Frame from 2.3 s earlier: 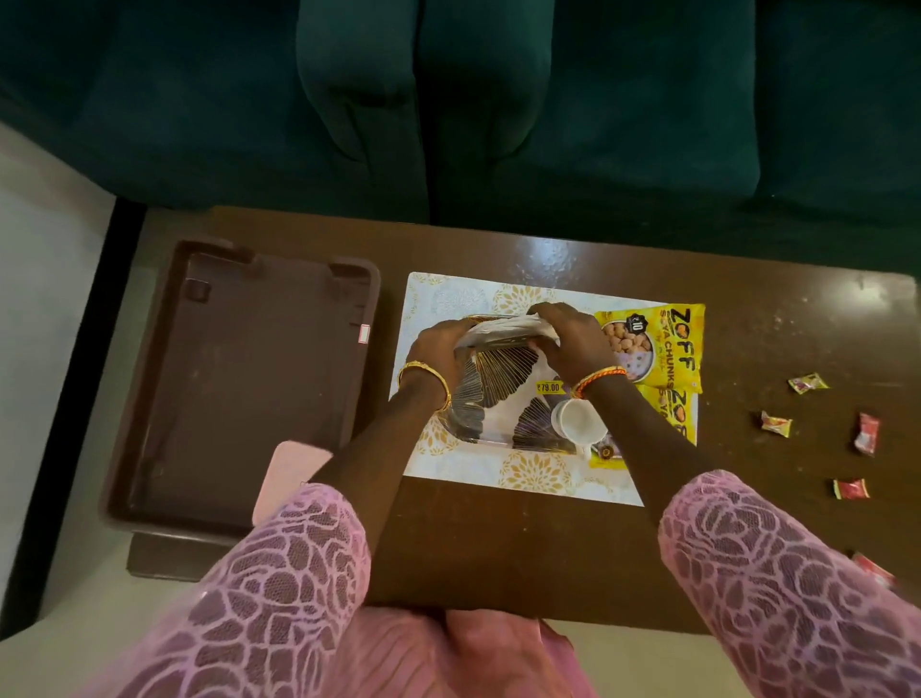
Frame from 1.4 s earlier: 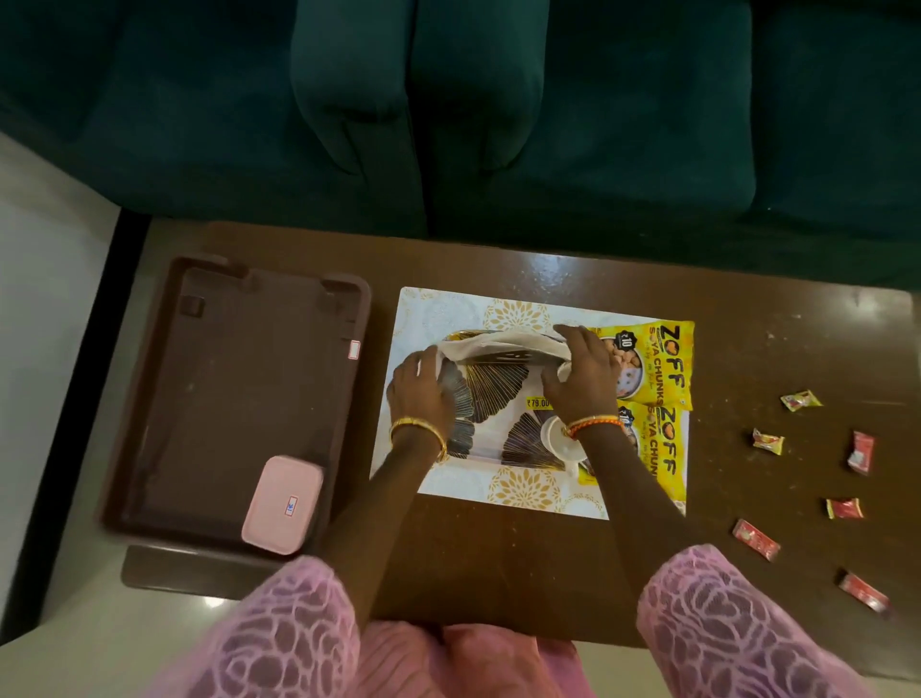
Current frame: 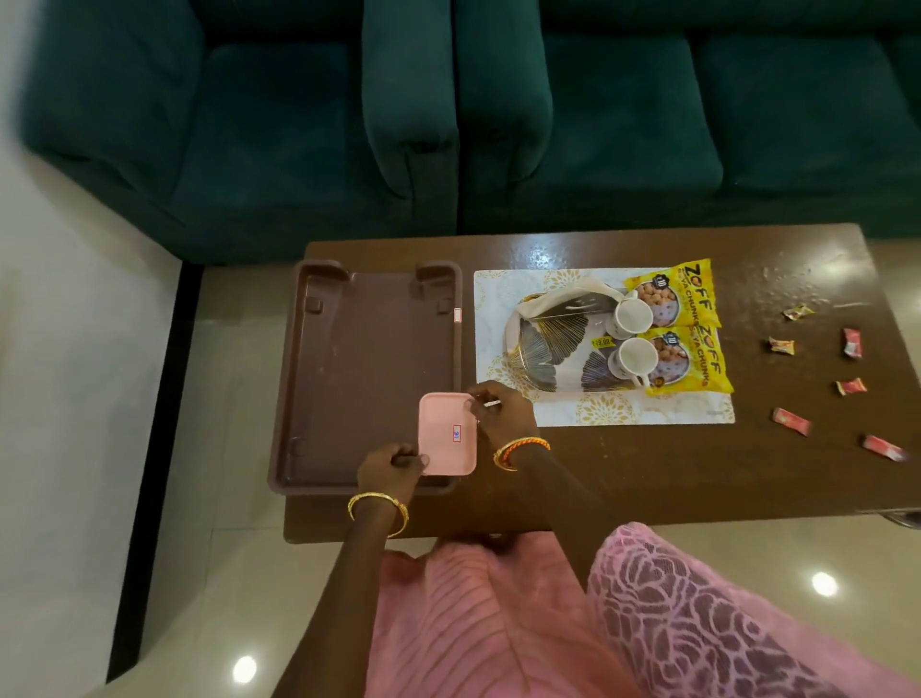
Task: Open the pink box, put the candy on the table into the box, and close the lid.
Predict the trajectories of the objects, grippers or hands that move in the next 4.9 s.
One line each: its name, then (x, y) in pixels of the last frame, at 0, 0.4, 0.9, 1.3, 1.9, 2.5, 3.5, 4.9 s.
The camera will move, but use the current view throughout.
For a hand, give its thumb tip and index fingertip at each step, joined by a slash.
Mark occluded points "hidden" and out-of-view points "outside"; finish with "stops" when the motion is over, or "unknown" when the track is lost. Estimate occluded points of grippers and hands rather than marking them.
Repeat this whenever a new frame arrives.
clear plastic box: (446, 436) (513, 449) (674, 475) (770, 486) (781, 468) (735, 434) (755, 414) (750, 421)
pink box lid: (448, 433) (536, 453) (707, 478) (816, 488) (833, 467) (910, 427) (864, 439) outside
long red candy: (792, 420) (792, 420) (792, 420) (792, 420) (792, 420) (792, 420) (792, 420) (732, 422)
left hand: (424, 461)/(416, 456) (497, 421)/(520, 450) (675, 424)/(694, 465) (759, 436)/(780, 477) (767, 419)/(784, 460) (733, 392)/(747, 422) (745, 382)/(765, 407) (741, 387)/(761, 411)
right hand: (472, 403)/(468, 396) (564, 436)/(560, 425) (717, 443)/(699, 424) (799, 452)/(791, 436) (810, 432)/(794, 419) outside/(919, 444) (828, 495)/(823, 484) (809, 420)/(801, 417)

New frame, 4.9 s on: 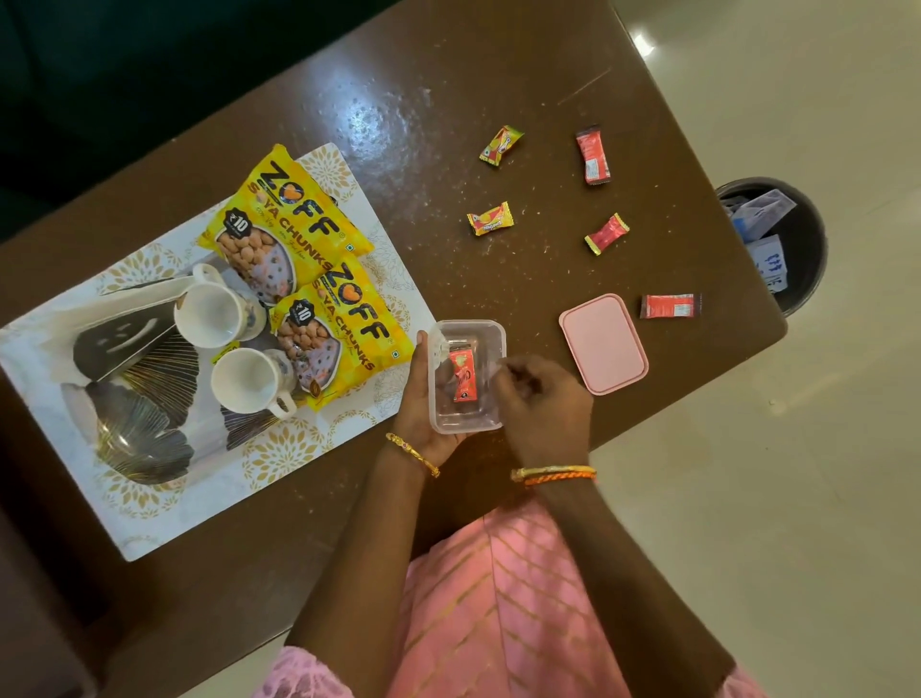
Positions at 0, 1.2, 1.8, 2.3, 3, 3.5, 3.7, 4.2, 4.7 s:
clear plastic box: (468, 377) (482, 353) (483, 341) (491, 340) (459, 340) (464, 343) (472, 349) (465, 333) (470, 333)
long red candy: (669, 307) (484, 356) (483, 345) (491, 344) (464, 343) (468, 346) (477, 349) (472, 332) (474, 332)
small red and yellow candy: (606, 233) (606, 233) (614, 228) (501, 341) (440, 323) (445, 328) (454, 329) (446, 306) (450, 307)
small yellow candy: (489, 219) (489, 219) (489, 219) (489, 219) (486, 220) (480, 273) (476, 337) (447, 345) (451, 346)
green and yellow candy: (501, 144) (501, 144) (501, 144) (501, 144) (501, 144) (501, 144) (501, 144) (509, 164) (518, 185)
left hand: (432, 335)/(485, 346) (449, 312)/(502, 323) (448, 304)/(499, 313) (457, 301)/(511, 309) (425, 309)/(471, 305) (426, 308)/(479, 313) (436, 316)/(490, 316) (429, 302)/(481, 302) (429, 302)/(482, 303)
right hand: (519, 361)/(513, 355) (494, 328)/(496, 324) (597, 221)/(631, 217) (505, 322)/(500, 322) (503, 211)/(483, 197) (484, 274)/(489, 267) (487, 330)/(484, 325) unknown

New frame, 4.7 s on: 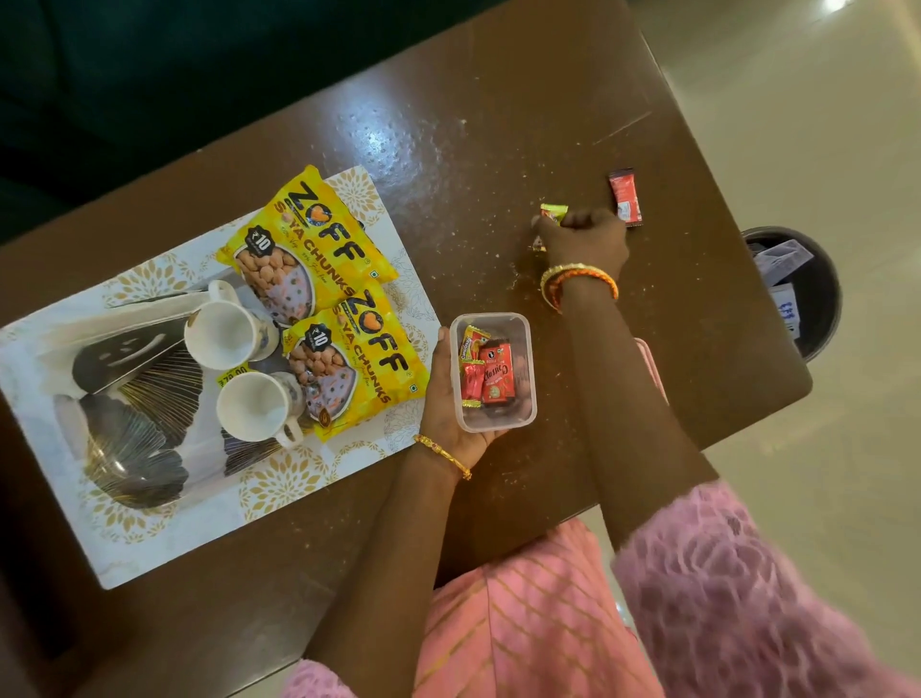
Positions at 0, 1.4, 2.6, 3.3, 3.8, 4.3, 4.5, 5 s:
clear plastic box: (494, 371) (504, 381) (512, 412) (514, 424) (499, 424) (483, 424) (475, 466) (416, 556)
pink box lid: (651, 366) (651, 366) (625, 419) (562, 450) (527, 453) (493, 457) (472, 519) (352, 673)
long red candy: (498, 371) (513, 379) (521, 410) hidden hidden hidden hidden hidden
small yellow candy: (472, 383) (490, 404) (497, 437) hidden hidden hidden hidden hidden
green and yellow candy: (550, 222) (491, 375) hidden hidden hidden hidden hidden hidden
red and white candy: (626, 197) (626, 219) (506, 395) hidden hidden hidden hidden hidden
left hand: (453, 336)/(508, 340) (463, 346)/(516, 345) (469, 373)/(527, 379) (501, 385)/(525, 387) unknown
right hand: (536, 214)/(553, 220) (622, 225)/(622, 238) (601, 401)/(626, 404) (513, 426)/(556, 379) unknown

